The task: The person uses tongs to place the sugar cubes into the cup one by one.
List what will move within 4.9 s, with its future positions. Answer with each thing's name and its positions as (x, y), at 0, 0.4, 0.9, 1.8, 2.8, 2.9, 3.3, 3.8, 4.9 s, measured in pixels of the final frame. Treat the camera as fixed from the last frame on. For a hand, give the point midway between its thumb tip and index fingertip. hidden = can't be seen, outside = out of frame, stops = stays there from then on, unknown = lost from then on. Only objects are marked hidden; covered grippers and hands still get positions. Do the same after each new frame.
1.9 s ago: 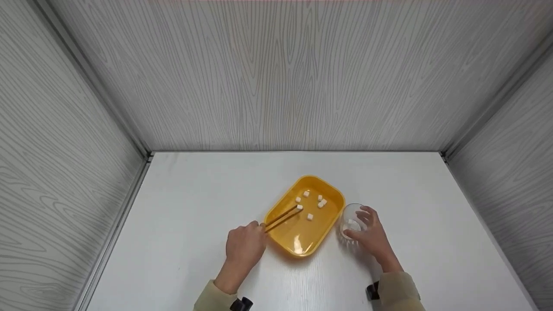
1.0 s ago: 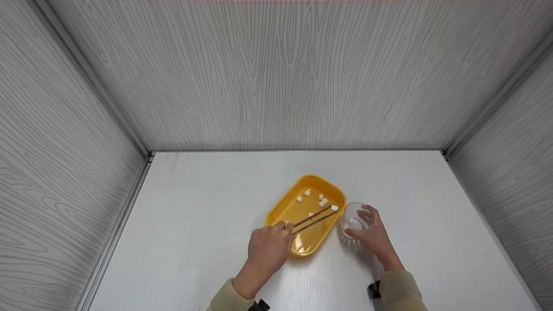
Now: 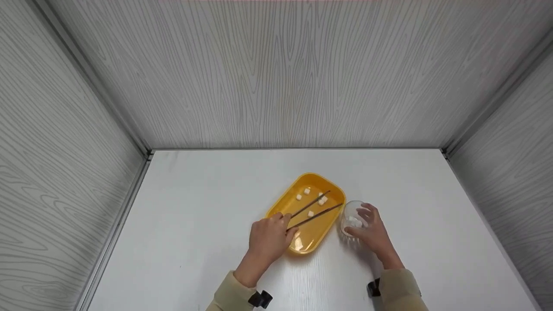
wooden tongs: (309, 212) (296, 215) (293, 221) (293, 219) (293, 220) (293, 220) (293, 221) (292, 220) (294, 216)
left hand: (290, 219) (276, 224) (273, 230) (271, 230) (271, 227) stops

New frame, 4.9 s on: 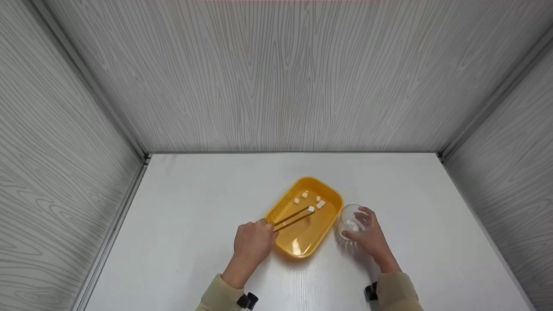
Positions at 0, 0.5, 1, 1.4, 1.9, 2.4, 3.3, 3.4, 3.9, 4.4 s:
wooden tongs: (291, 219) (298, 216) (315, 218) (329, 225) (307, 218) (292, 214) (282, 212) stops
white sugar cube: (311, 209) (318, 206) (339, 207) hidden hidden hidden hidden hidden hidden hidden
left hand: (270, 228) (275, 226) (291, 225) (303, 229) (285, 225) (272, 223) (264, 223) stops

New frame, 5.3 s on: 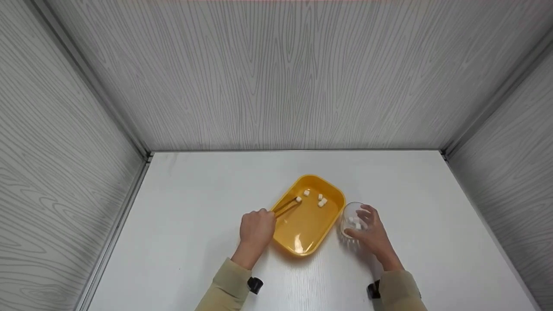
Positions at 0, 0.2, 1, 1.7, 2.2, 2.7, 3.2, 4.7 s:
wooden tongs: (285, 207) (285, 207) (283, 207) (289, 207) (294, 209) (303, 210) (319, 214) (293, 209)
white sugar cube: (298, 199) (298, 199) (297, 197) (307, 196) (312, 197) (322, 198) (342, 203) hidden
left hand: (265, 216) (264, 216) (264, 216) (269, 217) (273, 217) (281, 220) (297, 223) (273, 219)

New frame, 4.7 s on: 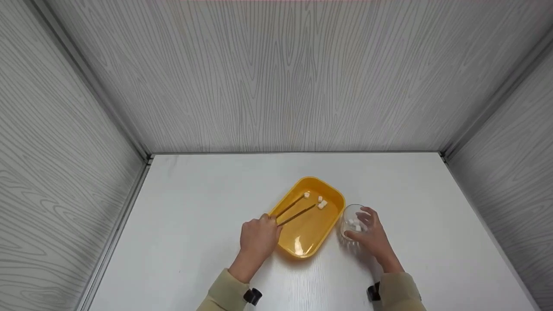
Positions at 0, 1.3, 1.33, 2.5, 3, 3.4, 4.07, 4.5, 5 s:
wooden tongs: (293, 211) (293, 204) (293, 204) (293, 203) (293, 204) (293, 203) (288, 208) (292, 211) (305, 211)
white sugar cube: (307, 195) (307, 195) (307, 195) (306, 194) (306, 195) (307, 195) (304, 197) (310, 198) (326, 198)

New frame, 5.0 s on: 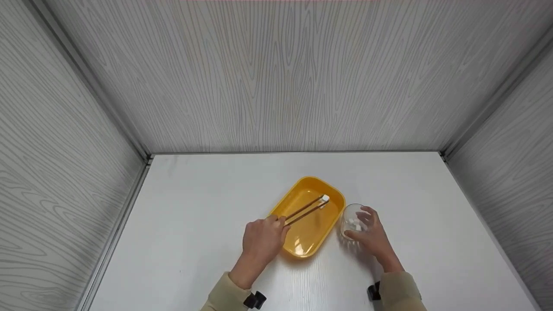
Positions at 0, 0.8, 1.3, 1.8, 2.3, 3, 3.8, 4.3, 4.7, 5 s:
wooden tongs: (305, 211) (329, 220) (320, 217) (307, 213) (300, 211) (302, 206) stops
white sugar cube: (326, 198) (353, 209) hidden hidden hidden hidden hidden hidden hidden hidden
left hand: (283, 220) (303, 228) (298, 225) (287, 221) (280, 221) (283, 215) stops

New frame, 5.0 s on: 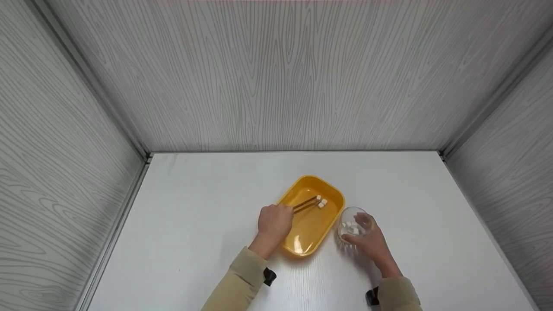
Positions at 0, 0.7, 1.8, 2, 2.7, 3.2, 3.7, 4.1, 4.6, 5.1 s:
wooden tongs: (304, 205) (298, 209) (292, 212) (294, 211) (317, 212) (328, 222) (307, 212) (297, 216) (297, 216) (302, 213)
white sugar cube: (319, 198) (313, 199) (309, 201) (312, 200) (340, 200) hidden hidden hidden hidden hidden
left hand: (283, 212) (277, 219) (273, 221) (274, 221) (292, 221) (302, 228) (286, 221) (278, 223) (278, 225) (283, 222)

